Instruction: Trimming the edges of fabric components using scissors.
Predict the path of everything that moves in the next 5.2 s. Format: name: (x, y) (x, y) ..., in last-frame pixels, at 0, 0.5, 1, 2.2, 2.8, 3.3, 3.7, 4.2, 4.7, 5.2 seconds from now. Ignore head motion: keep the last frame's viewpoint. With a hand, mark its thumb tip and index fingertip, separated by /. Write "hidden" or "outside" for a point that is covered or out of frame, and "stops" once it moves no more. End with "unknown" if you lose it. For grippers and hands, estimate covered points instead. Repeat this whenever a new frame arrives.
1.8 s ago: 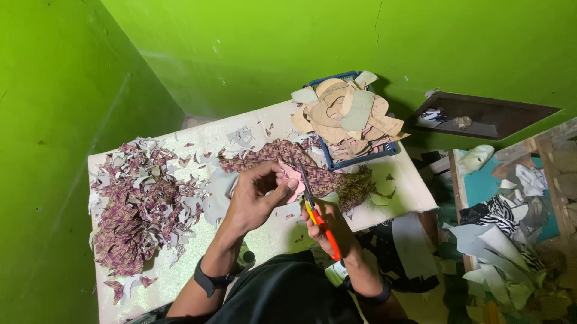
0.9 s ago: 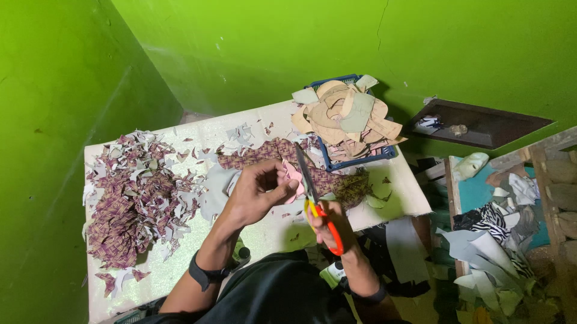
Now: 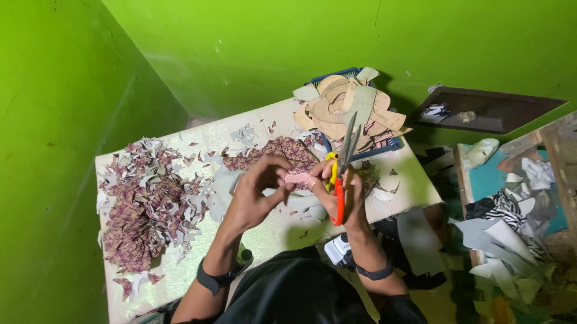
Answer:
scissors with orange and yellow handles: (341, 169) (342, 167) (337, 175) (313, 212) (313, 209) (312, 210) (313, 212) (312, 209) stops
pink pattern template: (300, 178) (296, 190) (288, 173) (264, 161) (277, 168) (278, 168) (276, 166) (281, 171) stops
small purple patterned fabric piece: (299, 173) (302, 189) (297, 173) (275, 161) (287, 165) (287, 166) (285, 164) (291, 167) stops
left hand: (293, 186)/(290, 169) (295, 203)/(303, 185) (295, 186)/(291, 165) (277, 177)/(266, 149) (287, 185)/(280, 157) (289, 184)/(282, 157) (287, 184)/(279, 155) (291, 190)/(284, 160) (291, 190)/(286, 159) (296, 193)/(287, 157)
right hand: (312, 182)/(327, 175) (311, 177)/(326, 173) (306, 194)/(320, 189) (312, 230)/(317, 227) (314, 230)/(316, 225) (313, 228)/(314, 225) (314, 228)/(316, 232) (314, 231)/(314, 225) (312, 227)/(316, 229) (308, 223)/(317, 229)

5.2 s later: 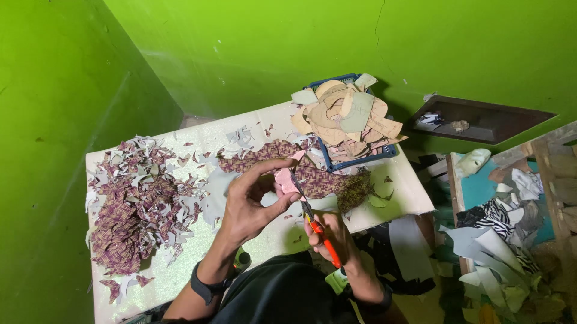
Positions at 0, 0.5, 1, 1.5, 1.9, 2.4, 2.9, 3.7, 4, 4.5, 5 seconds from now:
scissors with orange and yellow handles: (308, 212) (310, 212) (329, 225) (336, 228) (335, 230) (330, 230) (327, 228) (322, 212) (323, 218) (314, 213) (308, 207)
pink pattern template: (285, 178) (291, 183) (277, 192) (286, 203) (283, 207) (284, 211) (284, 214) (278, 162) (274, 163) (283, 173) (283, 173)
small purple patterned fabric piece: (296, 173) (300, 178) (283, 199) (290, 211) (288, 216) hidden hidden (285, 175) (284, 175) (291, 180) (292, 170)
left hand: (296, 199)/(289, 162) (300, 205)/(295, 167) (266, 214)/(288, 179) (266, 218)/(309, 202) (263, 223)/(304, 207) (268, 226)/(308, 210) (270, 228)/(308, 209) (279, 174)/(278, 153) (275, 171)/(269, 151) (283, 181)/(275, 161) (286, 179)/(283, 167)
right hand: (306, 229)/(314, 235) (308, 235)/(312, 235) (351, 256)/(332, 244) (355, 255)/(342, 239) (353, 251)/(335, 237) (359, 254)/(336, 245) (356, 252)/(337, 244) (329, 239)/(324, 233) (319, 243)/(326, 231) (302, 239)/(317, 213) (300, 235)/(313, 221)

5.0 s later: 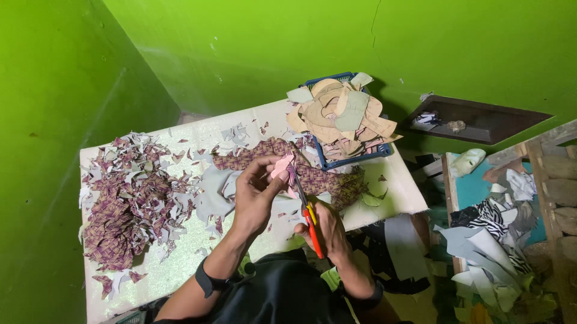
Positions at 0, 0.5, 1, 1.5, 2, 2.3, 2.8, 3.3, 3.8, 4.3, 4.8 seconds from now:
scissors with orange and yellow handles: (306, 203) (307, 206) (303, 195) (282, 206) (288, 207) (288, 207) (288, 207) (288, 207) (288, 207) (274, 209) (278, 208)
pink pattern template: (282, 167) (283, 168) (268, 173) (210, 203) (164, 209) (137, 231) (87, 256) (119, 233) (211, 213) (240, 208) (242, 202)
small purple patterned fabric piece: (291, 166) (291, 157) (273, 180) (221, 202) (174, 208) (144, 226) (103, 211) hidden hidden hidden hidden
left hand: (286, 174)/(282, 162) (288, 173)/(285, 168) (272, 180)/(269, 174) (214, 205)/(211, 199) (166, 212)/(156, 205) (132, 233)/(123, 229) (88, 255)/(84, 252) (117, 235)/(112, 234) (208, 213)/(203, 211) (237, 210)/(233, 208) (239, 205)/(235, 204)
right hand: (297, 230)/(311, 217) (300, 232)/(312, 222) (292, 208)/(308, 209) (288, 223)/(291, 209) (202, 212)/(197, 202) (152, 227)/(149, 220) (102, 219)/(105, 205) (136, 232)/(138, 214) (244, 221)/(248, 207) (286, 219)/(289, 210) (279, 219)/(283, 209)

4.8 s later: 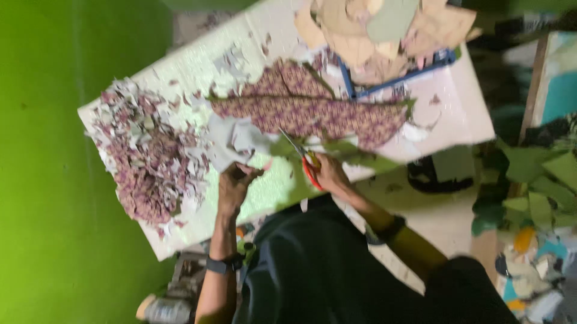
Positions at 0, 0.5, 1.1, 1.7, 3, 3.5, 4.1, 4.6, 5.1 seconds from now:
scissors with orange and yellow handles: (304, 157) (321, 147) (335, 139) (333, 133) (303, 143) (296, 144) (317, 148) (310, 152) (313, 148)
pink pattern template: (260, 169) (285, 177) (298, 165) (298, 157) (257, 180) (238, 180) (237, 182) (232, 188) (232, 186)
large purple patterned fabric sheet: (308, 110) (308, 110) (307, 101) (308, 108) (287, 130) (276, 131) (254, 138) (248, 145) (244, 147)
left hand: (257, 173)/(253, 173) (269, 170)/(269, 166) (256, 109)/(260, 109) (277, 122)/(276, 122) (230, 166)/(251, 170) (227, 179)/(235, 169) (228, 184)/(232, 180) (234, 190)/(231, 180) (231, 185)/(225, 175)
right hand: (307, 171)/(310, 159) (296, 175)/(306, 165) (310, 164)/(313, 154) (308, 158)/(315, 149) (267, 180)/(279, 170) (270, 174)/(273, 171) (251, 174)/(275, 165) (245, 183)/(266, 179) (253, 185)/(274, 174)

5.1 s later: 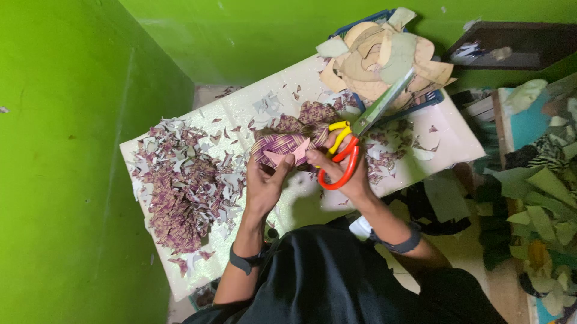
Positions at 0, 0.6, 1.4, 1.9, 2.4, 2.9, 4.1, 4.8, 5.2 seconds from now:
scissors with orange and yellow handles: (354, 131) (330, 192) (335, 178) (331, 192) (327, 176) (323, 173) (324, 178) (333, 185) (334, 186)
pink pattern template: (292, 157) (270, 139) (269, 138) (276, 139) (284, 144) (291, 147) (285, 146) (284, 152) (285, 154)
large purple patterned fabric sheet: (293, 137) (306, 145) (308, 139) (311, 142) (312, 143) (316, 143) (311, 144) stops
left hand: (290, 157)/(285, 150) (273, 140)/(265, 136) (270, 140)/(261, 130) (278, 140)/(269, 133) (286, 144)/(278, 137) (292, 148)/(283, 142) (287, 148)/(282, 145) (284, 154)/(279, 148) (284, 157)/(279, 151)
right hand: (312, 153)/(329, 144) (334, 211)/(335, 206) (338, 186)/(332, 193) (338, 203)/(330, 213) (338, 186)/(321, 198) (338, 180)/(316, 197) (341, 188)/(323, 207) (345, 196)/(337, 214) (348, 194)/(337, 215)

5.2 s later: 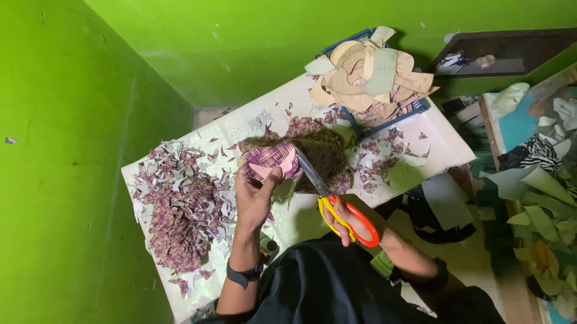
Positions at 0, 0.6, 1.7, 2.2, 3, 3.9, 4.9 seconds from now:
scissors with orange and yellow handles: (327, 195) (331, 202) (356, 219) (356, 219) (355, 216) (352, 218) (348, 211)
pink pattern template: (279, 167) (269, 173) (281, 208) (281, 208) (283, 207) (293, 211) (297, 205)
large purple patterned fabric sheet: (302, 157) (298, 162) (292, 184) (291, 183) (295, 182) (301, 182) (298, 176)
left hand: (278, 169)/(273, 165) (268, 174)/(263, 161) (279, 220)/(291, 203) (281, 220)/(296, 204) (287, 222)/(293, 211) (298, 224)/(307, 211) (302, 219)/(307, 202)
right hand: (340, 202)/(333, 223) (344, 216)/(349, 229) (371, 241)/(368, 230) (393, 243)/(376, 227) (397, 240)/(379, 224) (384, 246)/(364, 219) (374, 210)/(355, 212)

